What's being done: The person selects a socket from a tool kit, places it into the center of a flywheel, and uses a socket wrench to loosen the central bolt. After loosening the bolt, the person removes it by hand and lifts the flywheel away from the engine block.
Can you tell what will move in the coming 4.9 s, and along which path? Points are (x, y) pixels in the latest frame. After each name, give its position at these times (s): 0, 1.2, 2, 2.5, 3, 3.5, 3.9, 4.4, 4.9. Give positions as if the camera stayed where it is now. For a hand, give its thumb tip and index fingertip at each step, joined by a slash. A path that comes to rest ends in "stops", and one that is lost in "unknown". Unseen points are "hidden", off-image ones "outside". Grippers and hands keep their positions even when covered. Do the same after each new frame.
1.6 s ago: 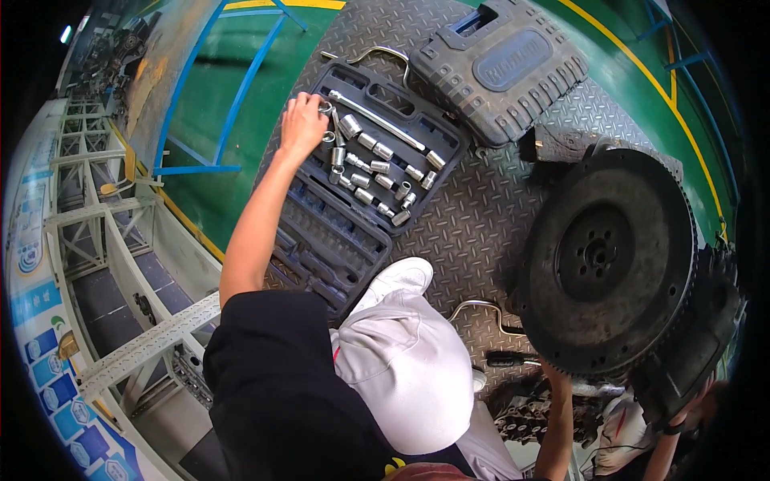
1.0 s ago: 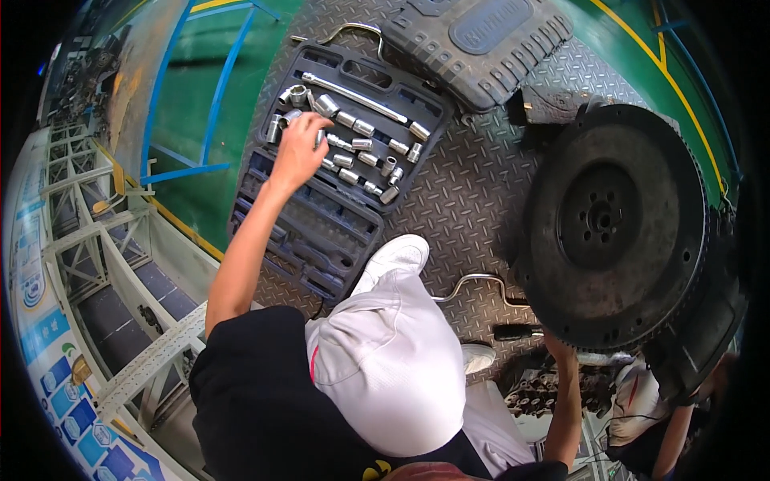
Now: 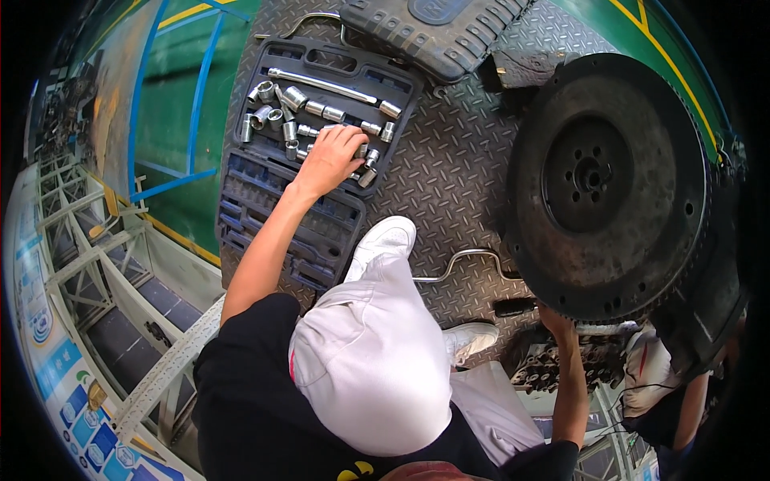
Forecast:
left hand: (360, 161)/(365, 141) (354, 110)/(357, 91) (373, 3)/outside (384, 2)/outside (437, 102)/(446, 89) (430, 105)/(429, 94) (433, 101)/(434, 94) (450, 132)/(464, 130) (496, 292)/(512, 268)
right hand: (542, 296)/(545, 289) (539, 295)/(544, 279) (536, 292)/(541, 297) (537, 296)/(543, 294) (529, 300)/(533, 295) (527, 299)/(531, 293) (524, 294)/(529, 286) (529, 297)/(532, 289) (475, 330)/(478, 322)

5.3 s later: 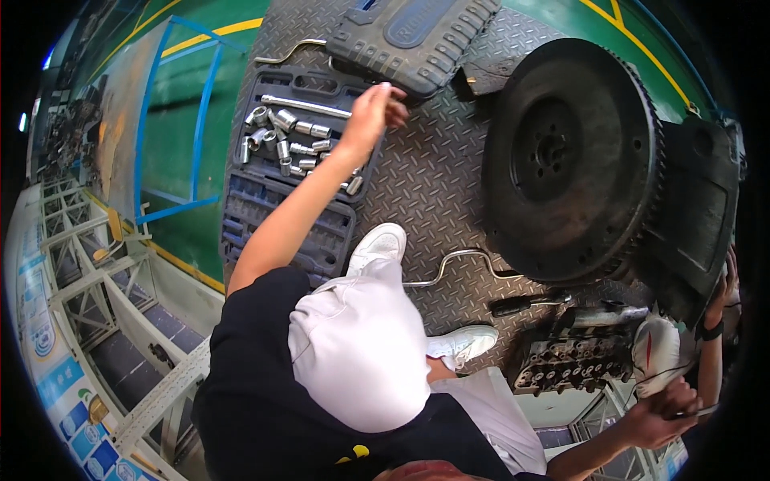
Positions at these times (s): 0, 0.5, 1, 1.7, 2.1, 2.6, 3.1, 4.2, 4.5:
large wide chrome socket: (285, 119) (285, 119) (285, 119) (285, 119) (285, 119) (285, 119) (285, 122) (322, 170) (300, 141)
left hand: (387, 86)/(404, 98) (384, 69)/(368, 81) (507, 155)/(509, 128) (420, 161)/(421, 142) (413, 167)/(412, 147) (420, 168)/(419, 152) (294, 127)/(289, 114) (323, 170)/(318, 155) (299, 140)/(296, 135)

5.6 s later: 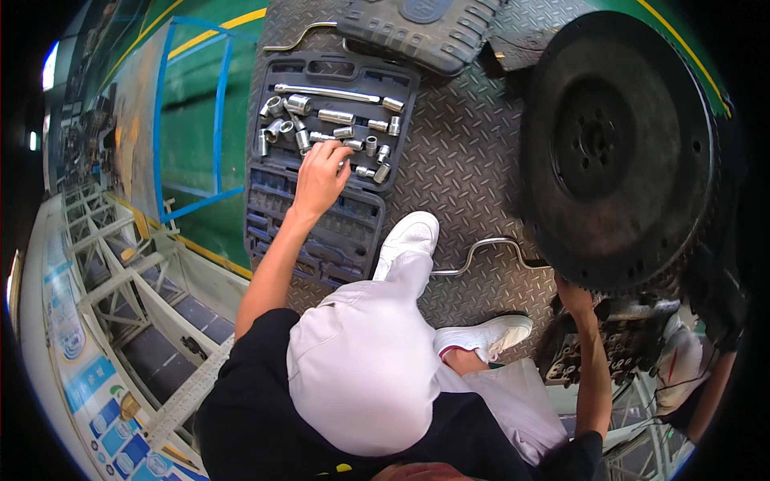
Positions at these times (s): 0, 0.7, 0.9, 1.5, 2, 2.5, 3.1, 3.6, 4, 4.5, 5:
chrome socket: hidden (336, 166) (358, 165) (505, 265) (511, 260) (528, 140) (598, 123) (593, 131) (573, 123) (548, 114) (524, 107)
left hand: (345, 163)/(346, 153) (337, 174)/(337, 158) (354, 171)/(356, 155) (496, 282)/(505, 250) (490, 279)/(509, 242) (519, 157)/(515, 128) (589, 137)/(582, 110) (570, 119)/(601, 111) (483, 93)/(491, 76) (431, 133)/(441, 111) (525, 120)/(526, 95)
right hand: (561, 273)/(564, 261) (562, 275)/(563, 261) (560, 278)/(562, 262) (516, 272)/(505, 246) (532, 255)/(500, 249) (494, 271)/(482, 263) (495, 287)/(492, 281) (505, 285)/(501, 278) (511, 284)/(509, 276) stops

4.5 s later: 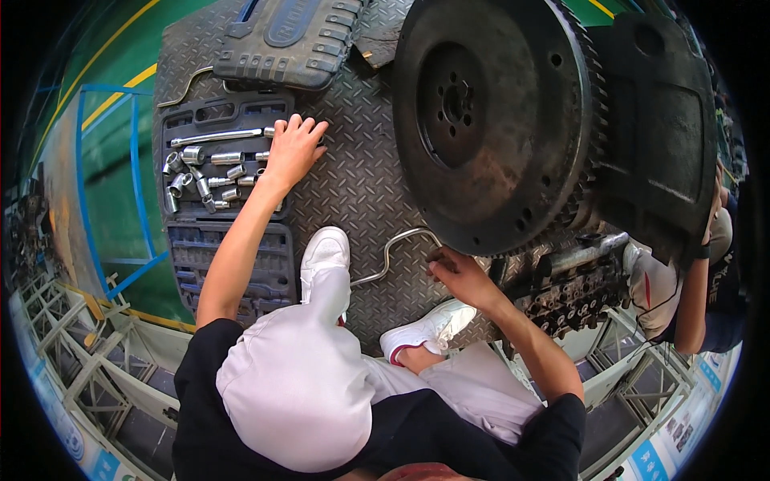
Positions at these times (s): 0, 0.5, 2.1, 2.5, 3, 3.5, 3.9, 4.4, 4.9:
chrome socket: (395, 97) (371, 98) (452, 83) (445, 83) (235, 207) stops
chrome socket: (236, 172) (236, 172) (236, 172) (236, 172) (236, 172) (236, 172) (247, 166) (334, 166) (340, 148)
left hand: (319, 149)/(323, 125) (384, 110)/(383, 86) (468, 104)/(447, 77) (458, 104)/(439, 77) (248, 211)/(241, 198) (247, 176)/(230, 170) (253, 172)/(247, 158) (307, 159)/(348, 144) (320, 138)/(348, 133)

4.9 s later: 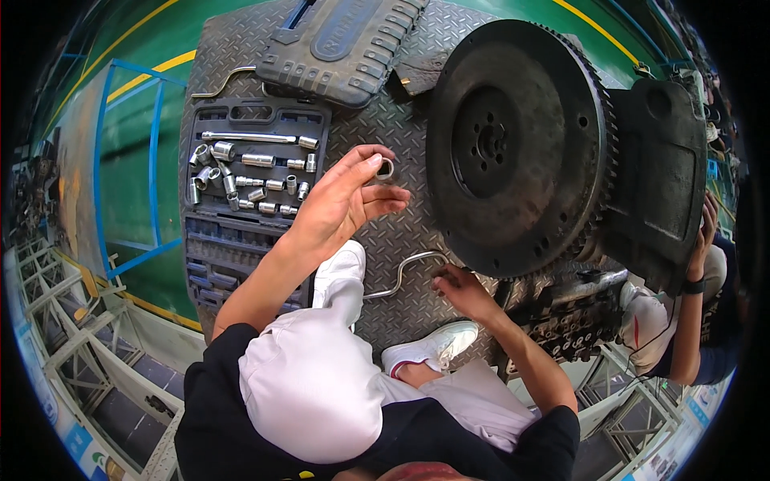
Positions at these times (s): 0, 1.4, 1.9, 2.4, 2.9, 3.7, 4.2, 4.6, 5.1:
chrome socket: (384, 168) (403, 208) (417, 165) (490, 124) (486, 126) (493, 131) (480, 137) (274, 169) (269, 170)
left hand: (367, 156)/(391, 155) (387, 221)/(396, 181) (418, 175)/(426, 137) (482, 137)/(480, 110) (481, 128)/(477, 117) (476, 138)/(485, 115) (475, 131)/(468, 135) (283, 173)/(276, 165) (306, 152)/(309, 135)
right hand: (436, 283)/(436, 277) (401, 233)/(423, 201) (427, 212)/(395, 205) (394, 250)/(386, 252) (396, 253)/(393, 246) (394, 250)/(393, 244) (397, 249)/(393, 244) (416, 236)/(412, 233) (423, 236)/(418, 231)

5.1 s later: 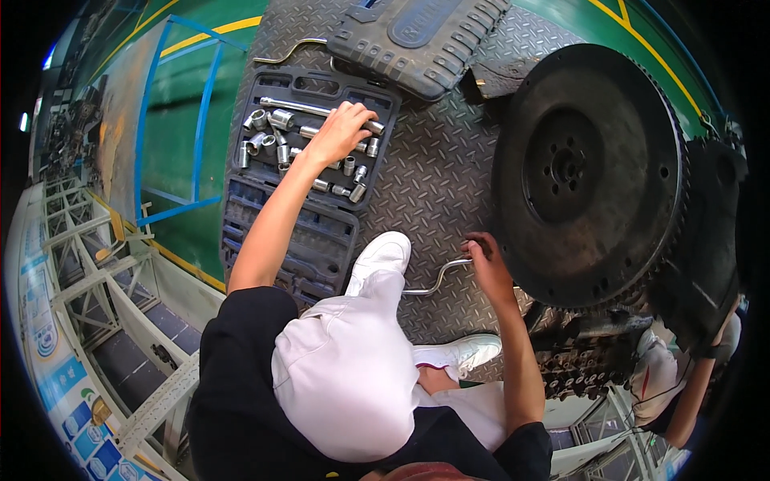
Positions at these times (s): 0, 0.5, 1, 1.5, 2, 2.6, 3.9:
chrome socket: (374, 126) (451, 177) (463, 247) (462, 245) (459, 246) (362, 193) (346, 182)
left hand: (368, 135)/(374, 118) (439, 188)/(438, 168) (447, 261)/(459, 226) (447, 259)/(466, 224) (449, 265)/(467, 225) (363, 203)/(357, 189) (292, 143)/(285, 139)
right hand: (472, 243)/(467, 237) (450, 241)/(443, 226) (484, 240)/(457, 243) (484, 236)/(443, 247) (487, 236)/(443, 258) (455, 239)/(429, 253) (453, 231)/(437, 242)

